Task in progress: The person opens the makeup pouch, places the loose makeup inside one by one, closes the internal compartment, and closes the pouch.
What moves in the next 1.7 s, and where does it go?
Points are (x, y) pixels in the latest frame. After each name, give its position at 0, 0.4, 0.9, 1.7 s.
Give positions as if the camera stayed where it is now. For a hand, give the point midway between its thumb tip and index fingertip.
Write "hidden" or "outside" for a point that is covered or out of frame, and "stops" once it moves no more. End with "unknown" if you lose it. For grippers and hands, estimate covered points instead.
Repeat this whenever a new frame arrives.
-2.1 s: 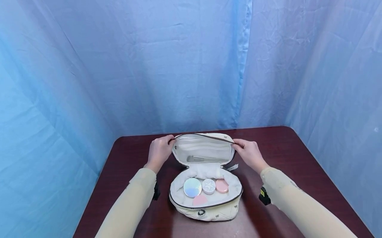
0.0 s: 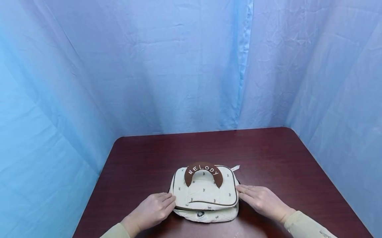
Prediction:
left hand: (175, 202) (180, 194) (203, 164) (209, 164)
right hand: (241, 195) (240, 192) (236, 170) (230, 170)

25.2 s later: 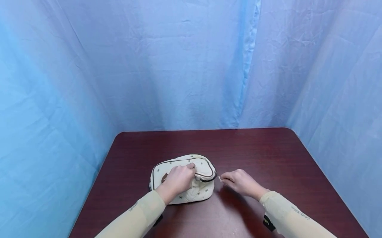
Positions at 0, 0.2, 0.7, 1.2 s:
right hand: (222, 180) (221, 182) (217, 186) (209, 189)

